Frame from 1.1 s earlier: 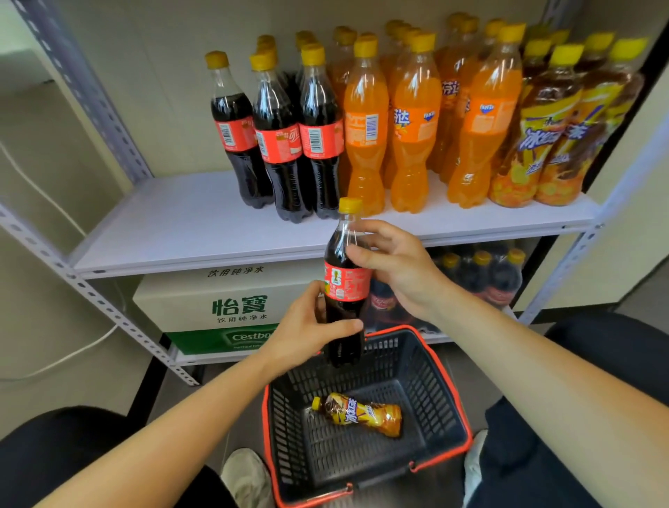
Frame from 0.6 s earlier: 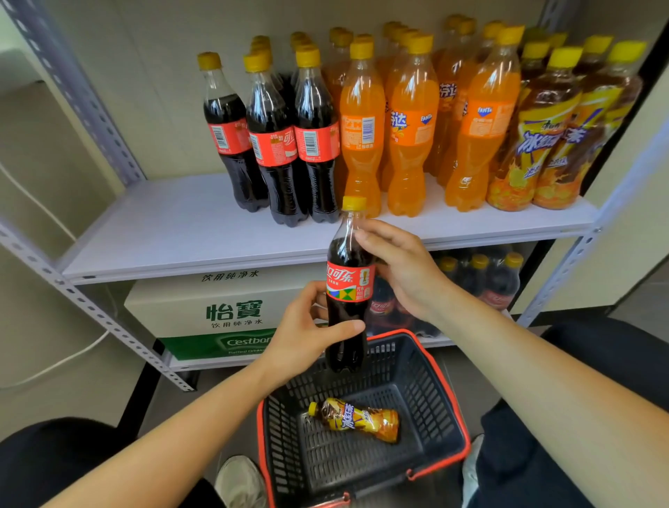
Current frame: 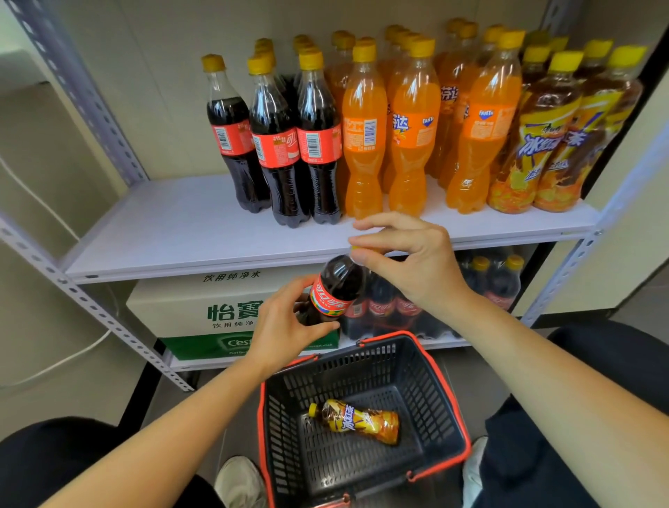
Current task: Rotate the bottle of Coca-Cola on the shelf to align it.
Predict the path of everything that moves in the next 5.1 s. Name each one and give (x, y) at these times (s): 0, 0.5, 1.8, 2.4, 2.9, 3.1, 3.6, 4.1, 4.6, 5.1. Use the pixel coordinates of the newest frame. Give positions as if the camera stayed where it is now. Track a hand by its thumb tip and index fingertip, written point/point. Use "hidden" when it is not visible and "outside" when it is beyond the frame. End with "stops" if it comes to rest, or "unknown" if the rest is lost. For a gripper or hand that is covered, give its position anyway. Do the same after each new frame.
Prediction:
Coca-Cola bottle with yellow cap: (331, 295) (338, 295) (255, 230) (252, 222) (276, 225) (276, 228) (277, 213) (201, 174) (232, 155) (224, 153)
left hand: (338, 324)/(325, 276) (343, 328)/(332, 283) (274, 245)/(272, 239) (276, 247)/(259, 233) (261, 233)/(266, 222) (273, 229)/(259, 214) (287, 238)/(260, 192) (221, 190)/(193, 160) (248, 169)/(217, 138) (218, 170)/(203, 145)
right hand: (357, 253)/(354, 236) (364, 246)/(360, 226) (327, 292)/(317, 277) (326, 280)/(318, 278) (325, 271)/(325, 263) (342, 246)/(333, 245) (335, 248)/(330, 250) (289, 257)/(290, 227) (288, 260)/(285, 225) (309, 247)/(310, 210)

